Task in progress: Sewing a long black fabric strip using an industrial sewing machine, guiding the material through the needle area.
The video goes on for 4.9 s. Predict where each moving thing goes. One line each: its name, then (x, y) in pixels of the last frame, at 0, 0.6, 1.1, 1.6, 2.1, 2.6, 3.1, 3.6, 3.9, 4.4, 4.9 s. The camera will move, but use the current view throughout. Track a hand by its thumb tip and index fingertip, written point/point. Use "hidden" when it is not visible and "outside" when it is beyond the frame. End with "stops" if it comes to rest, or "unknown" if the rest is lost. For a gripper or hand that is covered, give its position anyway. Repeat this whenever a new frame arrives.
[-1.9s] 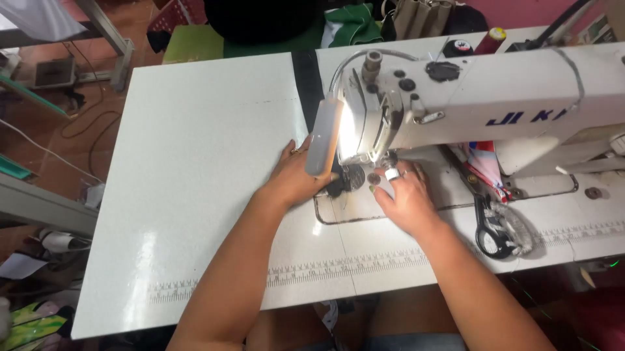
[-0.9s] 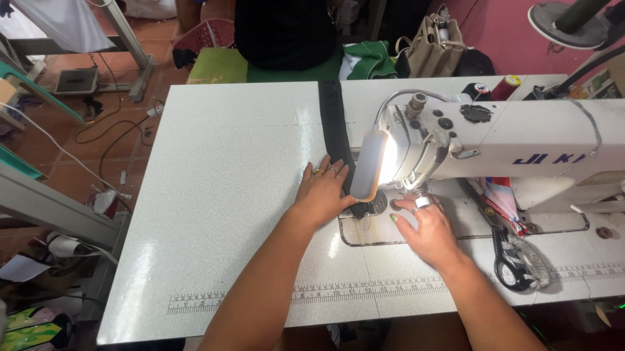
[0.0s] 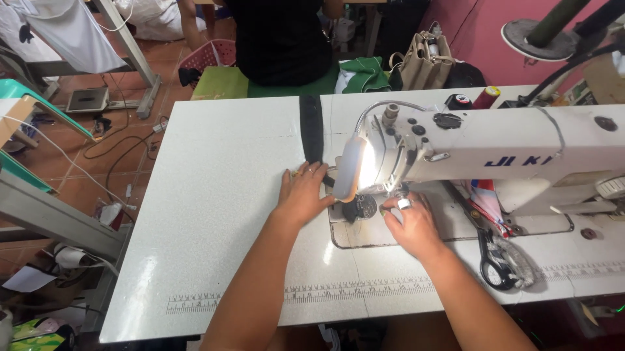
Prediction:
long black fabric strip: (313, 151) (219, 249) (270, 274) (396, 291) (370, 278) (353, 269) (370, 258) (366, 249) (362, 246) (351, 255) (349, 259)
left hand: (333, 198)/(326, 168) (237, 304)/(219, 297) (234, 346)/(233, 341) outside/(415, 330) (349, 231)/(344, 218) (340, 231)/(334, 230) (366, 251)/(368, 231) (366, 261)/(360, 223) (362, 257)/(357, 220) (355, 246)/(361, 217) (356, 249)/(355, 212)
right hand: (388, 213)/(387, 206) (391, 212)/(388, 203) (387, 218)/(384, 205) (389, 221)/(386, 208) (387, 226)/(385, 209) (386, 226)/(387, 211) (384, 217)/(383, 205) (373, 232)/(375, 214) (370, 235)/(372, 215) (368, 237)/(371, 213) (368, 236)/(368, 218)

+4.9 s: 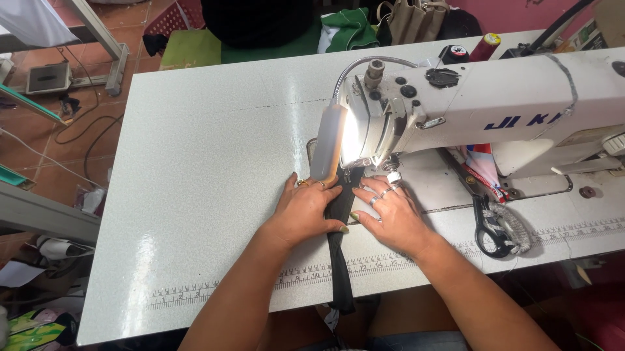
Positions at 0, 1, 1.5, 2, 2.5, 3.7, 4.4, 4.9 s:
long black fabric strip: (336, 239) (339, 233) (379, 291) (396, 279) (349, 259) (360, 265) (350, 217) (350, 222)
left hand: (343, 229)/(340, 188) (354, 261)/(330, 224) outside outside (368, 329)/(357, 303) unknown
right hand: (355, 213)/(355, 194) (365, 196)/(364, 183) (366, 197)/(364, 180) (361, 225)/(352, 209) (345, 237)/(344, 215) (352, 236)/(350, 210) stops

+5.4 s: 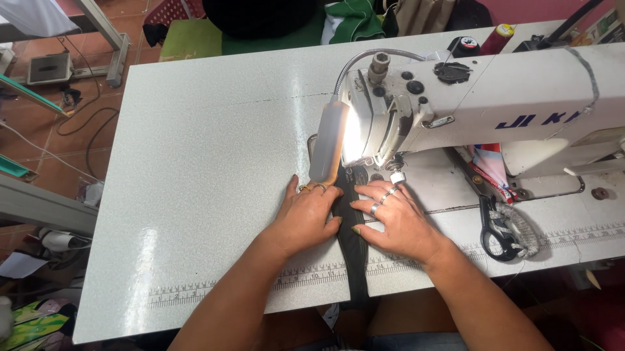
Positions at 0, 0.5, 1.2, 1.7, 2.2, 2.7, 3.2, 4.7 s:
long black fabric strip: (351, 224) (351, 220) (333, 210) (341, 209) (358, 208) (337, 200) (327, 197) (335, 193)
left hand: (338, 221)/(339, 194) (356, 241)/(342, 187) (337, 218)/(329, 176) (349, 227)/(334, 176) (371, 238)/(346, 191) (339, 227)/(332, 175) (330, 208)/(324, 172) (336, 211)/(329, 173)
right hand: (354, 227)/(354, 207) (353, 227)/(354, 205) (341, 243)/(345, 215) (357, 230)/(356, 208) (370, 210)/(365, 195) (347, 228)/(348, 210) (338, 233)/(338, 221) (350, 221)/(350, 209)

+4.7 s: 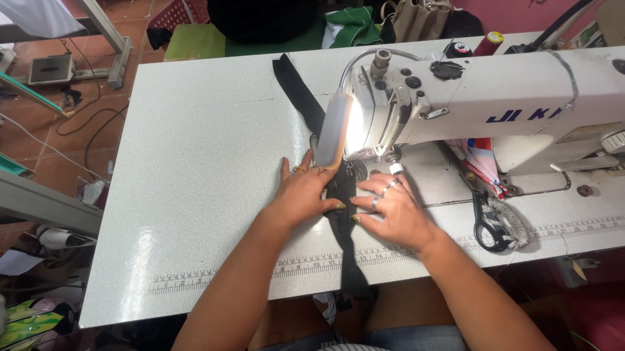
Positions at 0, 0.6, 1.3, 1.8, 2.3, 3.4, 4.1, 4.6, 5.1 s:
long black fabric strip: (341, 190) (340, 190) (352, 192) (351, 206) hidden (350, 217) (348, 224) (352, 223) (352, 204)
left hand: (342, 207)/(335, 171) (345, 208)/(342, 177) (362, 208)/(337, 170) (351, 328)/(326, 327) unknown
right hand: (355, 217)/(355, 205) (350, 222)/(349, 208) (384, 195)/(375, 191) (383, 196)/(375, 189) (379, 201)/(370, 185) (376, 201)/(369, 190) (375, 204)/(368, 190) (360, 218)/(359, 204) (358, 230)/(358, 207)

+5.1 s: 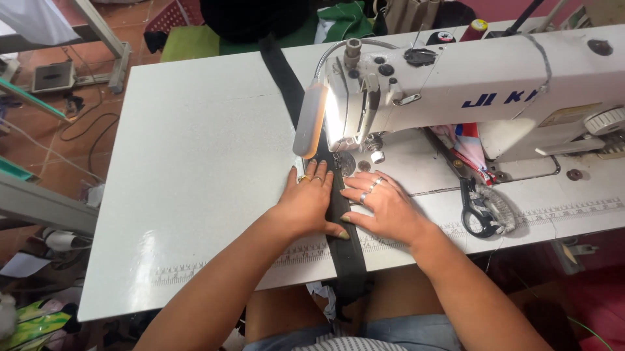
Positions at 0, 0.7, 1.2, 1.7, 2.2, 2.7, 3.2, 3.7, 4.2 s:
long black fabric strip: (337, 190) (340, 187) (336, 184) (327, 180) (332, 179) (340, 180) (341, 180) (329, 177) (331, 180)
left hand: (345, 238)/(330, 176) (349, 229)/(331, 170) (345, 214)/(326, 161) (329, 201)/(320, 159) (333, 196)/(329, 155) (349, 202)/(324, 164) (350, 209)/(329, 164) (329, 193)/(323, 157) (331, 194)/(327, 166)
right hand: (342, 215)/(343, 193) (346, 206)/(346, 191) (347, 206)/(347, 189) (331, 235)/(334, 204) (334, 226)/(339, 207) (357, 199)/(355, 192) (352, 200)/(350, 187) (333, 228)/(337, 201) (336, 222)/(340, 199)

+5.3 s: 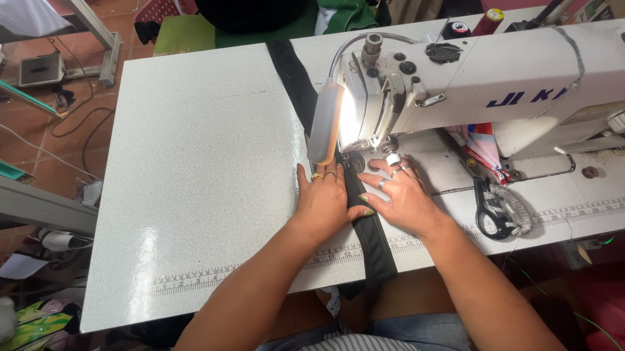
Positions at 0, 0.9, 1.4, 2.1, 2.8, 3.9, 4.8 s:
long black fabric strip: (353, 180) (333, 174) (341, 177) (342, 174) (341, 188) (354, 178) (340, 174)
left hand: (367, 213)/(338, 169) (341, 186)/(328, 162) (347, 198)/(329, 163) (348, 192)/(320, 155) (341, 181)/(340, 163) (367, 202)/(334, 164) (338, 178)/(322, 149)
right hand: (364, 196)/(361, 181) (342, 226)/(343, 202) (359, 208)/(358, 193) (364, 198)/(363, 183) (344, 224)/(349, 193) (372, 191)/(366, 177) (345, 225)/(350, 194)

